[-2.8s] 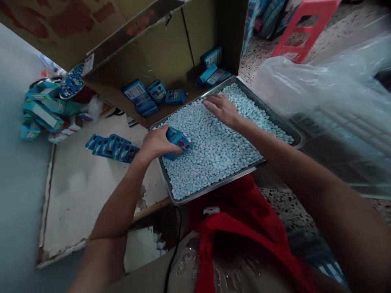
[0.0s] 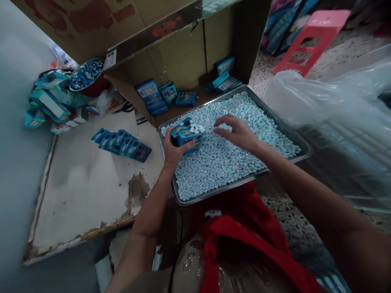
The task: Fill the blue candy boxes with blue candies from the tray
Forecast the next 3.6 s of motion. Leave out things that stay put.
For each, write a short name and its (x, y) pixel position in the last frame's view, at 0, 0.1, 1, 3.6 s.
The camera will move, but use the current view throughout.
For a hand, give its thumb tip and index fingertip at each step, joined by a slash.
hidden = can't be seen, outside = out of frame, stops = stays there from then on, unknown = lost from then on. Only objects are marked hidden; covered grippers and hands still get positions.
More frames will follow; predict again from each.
bunch of blue candy boxes: (186, 137) (185, 135) (191, 131) (99, 163)
bunch of blue candy boxes: (169, 92) (169, 92) (169, 92) (160, 74)
left hand: (195, 142)/(178, 128) (196, 145)/(178, 127) (198, 141)/(186, 124) (161, 83)/(150, 72)
right hand: (212, 128)/(211, 127) (212, 143)/(208, 134) (197, 135)/(204, 127) unknown

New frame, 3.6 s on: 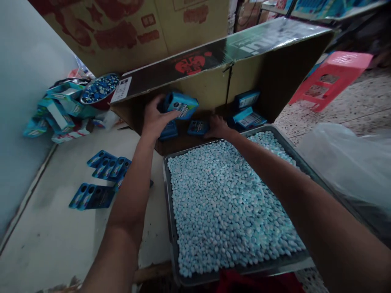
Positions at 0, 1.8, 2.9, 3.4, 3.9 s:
bunch of blue candy boxes: (180, 106) (172, 201) (196, 188) (220, 173) (221, 170)
left hand: (180, 114)/(169, 101) (186, 201)/(164, 186) (202, 194)/(194, 176) (228, 180)/(220, 162) (230, 181)/(213, 158)

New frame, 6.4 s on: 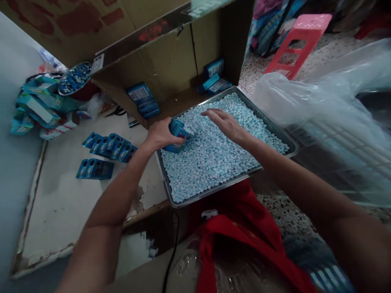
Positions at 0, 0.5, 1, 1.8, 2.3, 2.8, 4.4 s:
bunch of blue candy boxes: (178, 135) (176, 140) (186, 130) (179, 130) (190, 130) (189, 126) (106, 180)
left hand: (183, 142)/(174, 129) (185, 144)/(176, 136) (193, 136)/(180, 121) (184, 139)/(172, 121) (193, 137)/(188, 125) (197, 132)/(184, 119) (116, 178)/(72, 181)
right hand: (206, 108)/(197, 116) (183, 119)/(184, 118) unknown

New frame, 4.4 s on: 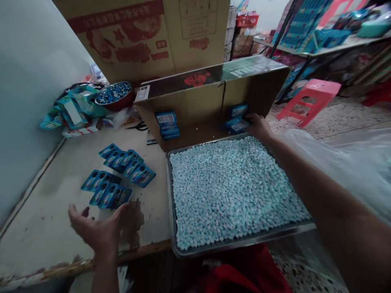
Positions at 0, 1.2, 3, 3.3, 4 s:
bunch of blue candy boxes: (166, 120) (190, 155) (220, 175) (211, 172) (179, 183)
left hand: (125, 196)/(84, 190) (194, 156)/(184, 150) (210, 180)/(220, 164) (204, 181)/(206, 161) (183, 198)/(174, 176)

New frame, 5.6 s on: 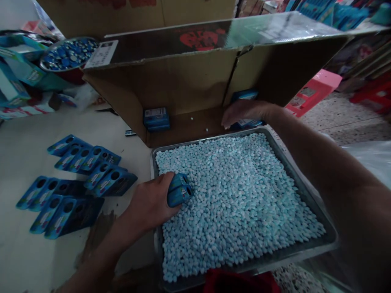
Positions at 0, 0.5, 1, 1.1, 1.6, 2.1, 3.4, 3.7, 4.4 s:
bunch of blue candy boxes: (180, 190) (179, 194) (178, 190) (175, 188) (188, 189) (207, 178) (205, 167) (200, 172) (182, 187)
left hand: (177, 202)/(173, 186) (177, 204)/(174, 190) (177, 202)/(170, 184) (175, 199)/(167, 179) (192, 205)/(189, 180) (213, 192)/(205, 165) (214, 181)/(200, 156) (207, 186)/(194, 159) (188, 198)/(178, 178)

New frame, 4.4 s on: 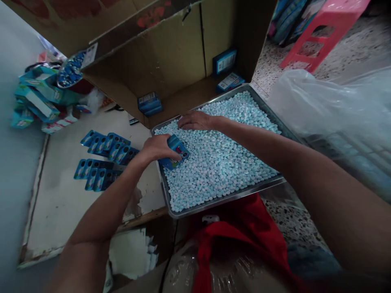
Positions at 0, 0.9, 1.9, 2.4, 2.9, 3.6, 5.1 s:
bunch of blue candy boxes: (175, 152) (187, 136) (192, 147) (193, 137) (185, 134) (183, 134) (174, 136)
left hand: (180, 159)/(171, 147) (198, 146)/(180, 132) (192, 158)/(190, 142) (205, 145)/(186, 128) (198, 144)/(179, 130) (195, 146)/(176, 131) (187, 151)/(169, 132)
right hand: (179, 132)/(181, 132) (197, 69)/(192, 100) (209, 133)/(209, 130) unknown

